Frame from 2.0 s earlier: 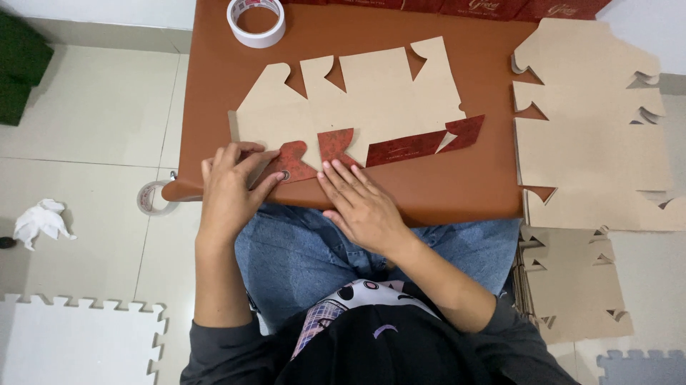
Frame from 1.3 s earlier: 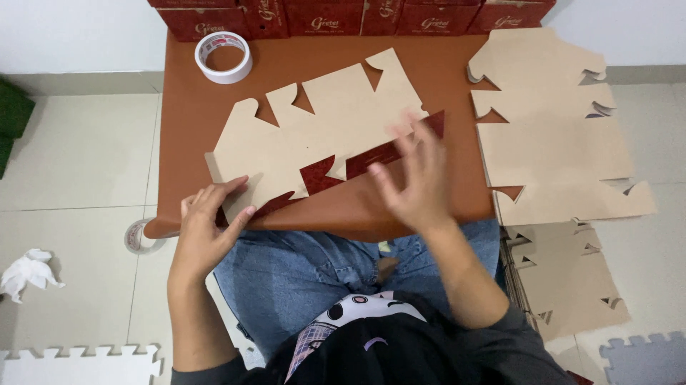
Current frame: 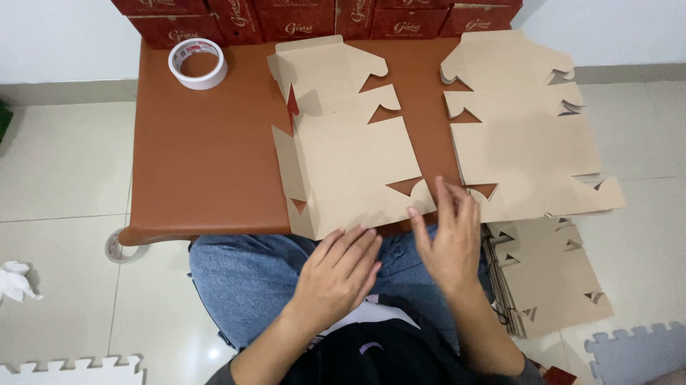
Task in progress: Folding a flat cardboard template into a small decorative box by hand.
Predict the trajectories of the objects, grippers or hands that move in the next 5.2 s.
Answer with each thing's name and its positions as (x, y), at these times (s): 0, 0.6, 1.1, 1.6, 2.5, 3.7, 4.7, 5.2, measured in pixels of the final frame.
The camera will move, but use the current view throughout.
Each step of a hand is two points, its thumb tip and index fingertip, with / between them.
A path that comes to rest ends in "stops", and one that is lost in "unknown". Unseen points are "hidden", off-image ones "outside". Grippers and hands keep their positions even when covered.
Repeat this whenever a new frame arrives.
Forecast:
red and tan cardboard box (folded from a flat template): (345, 139) (337, 138) (313, 139) (326, 145) (319, 148) (315, 150) stops
left hand: (378, 265)/(378, 236) (361, 259)/(350, 183) (360, 242)/(353, 190) (360, 260)/(356, 216) (354, 229)/(347, 192) stops
right hand: (411, 210)/(440, 179) (357, 250)/(362, 208) (349, 267)/(357, 216) (404, 207)/(411, 187) (349, 179)/(348, 152) (324, 132)/(335, 104) (340, 84)/(339, 77) (334, 42)/(333, 45)

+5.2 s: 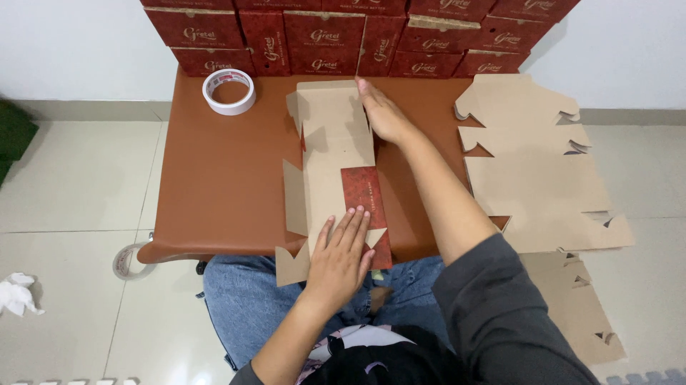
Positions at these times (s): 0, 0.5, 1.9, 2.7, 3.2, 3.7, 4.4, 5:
left hand: (374, 250)/(368, 214) (267, 224)/(304, 195) (371, 204)/(370, 207) (372, 226)/(369, 233) (282, 193)/(306, 175) (334, 253)/(331, 245) (321, 238)/(321, 238) (332, 229)/(339, 218)
right hand: (363, 79)/(359, 81) (378, 274)/(376, 244) (412, 211)/(410, 209) (452, 182)/(411, 155) (425, 228)/(421, 235) (351, 204)/(337, 197) (353, 207)/(353, 210) (367, 198)/(360, 203)

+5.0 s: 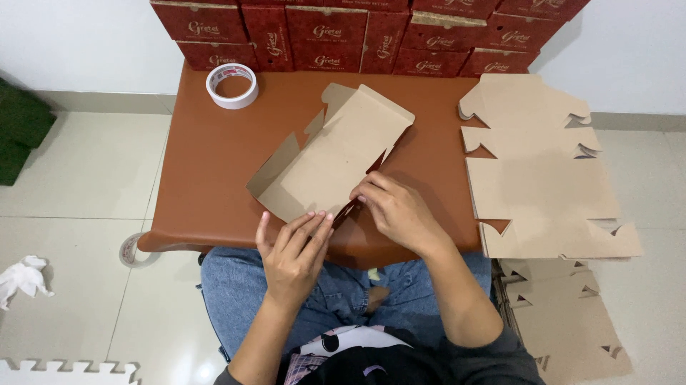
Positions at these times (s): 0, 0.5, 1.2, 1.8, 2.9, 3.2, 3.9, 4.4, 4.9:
red and tan cardboard box (folded from a flat template): (330, 163) (332, 163) (328, 167) (329, 165) (331, 162) (332, 166) (344, 173) stops
left hand: (328, 227)/(334, 216) (324, 227)/(329, 214) (323, 227)/(329, 214) (326, 224)/(333, 212) (340, 218)/(347, 208) (359, 226)/(359, 211) (306, 196)/(307, 197) (313, 206)/(317, 205) (321, 205)/(324, 205)
right hand: (364, 197)/(357, 202) (391, 172)/(385, 146) (361, 193)/(359, 194) (363, 194)/(361, 200) (366, 197)/(360, 206) (376, 201)/(368, 208) (361, 238)/(359, 235) (365, 230)/(362, 228) (362, 230)/(360, 228)

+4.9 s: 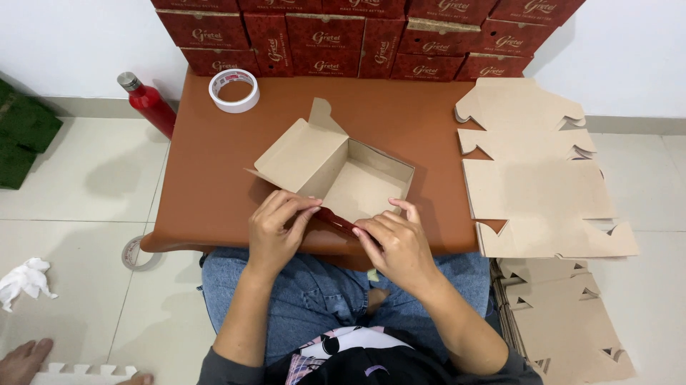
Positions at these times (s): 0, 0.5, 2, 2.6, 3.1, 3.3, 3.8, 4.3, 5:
red and tan cardboard box (folded from a flat template): (338, 173) (339, 173) (337, 167) (337, 167) (338, 151) (337, 159) (327, 179) (334, 180) (335, 182)
left hand: (317, 205)/(320, 205) (333, 216)/(339, 219) (268, 190)/(261, 161) (269, 61)/(286, 90) (289, 72)/(296, 84) (286, 120)/(293, 102) (272, 155)/(281, 127) (275, 161)/(283, 138) (287, 183)/(284, 152)
right hand: (359, 229)/(356, 227) (354, 229)/(352, 228) (414, 197)/(419, 165) (410, 82)/(398, 102) (394, 91)/(391, 91) (400, 126)/(397, 107) (392, 171)/(385, 138) (397, 168)/(383, 139) (384, 186)/(378, 152)

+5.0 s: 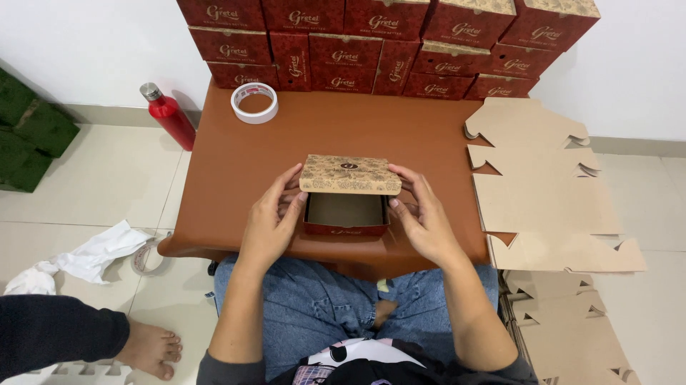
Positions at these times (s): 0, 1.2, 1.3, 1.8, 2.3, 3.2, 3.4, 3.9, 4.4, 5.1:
left hand: (302, 194)/(300, 165) (310, 218)/(307, 176) (313, 217)/(307, 175) (320, 218)/(321, 168) (325, 221)/(332, 194) (330, 224)/(335, 211) (331, 226)/(334, 211) (338, 220)/(304, 185) (339, 219)/(300, 177) (340, 217)/(317, 171)
right hand: (395, 200)/(390, 167) (385, 226)/(385, 181) (387, 222)/(385, 182) (398, 208)/(391, 177) (397, 212)/(391, 191) (405, 203)/(401, 199) (406, 203)/(402, 198) (395, 213)/(396, 201) (397, 163)/(394, 163) (397, 146)/(395, 136)

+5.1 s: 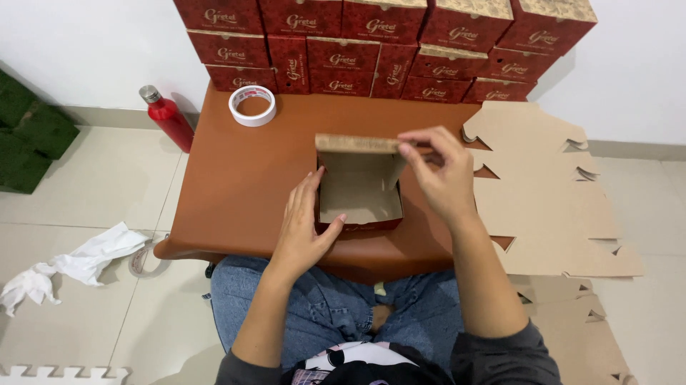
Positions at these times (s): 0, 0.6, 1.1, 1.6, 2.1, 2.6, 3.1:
red and tan cardboard box (folded from a flat template): (359, 185) (361, 192) (362, 195) (361, 194) (388, 138) outside outside
left hand: (344, 216)/(322, 170) (335, 224)/(329, 200) (327, 223)/(325, 208) (325, 226)/(328, 217) (344, 174)/(339, 147) outside outside
right hand: (402, 147)/(400, 137) (395, 213)/(392, 206) (397, 218)/(394, 209) (399, 226)/(393, 213) (426, 179)/(427, 155) outside outside

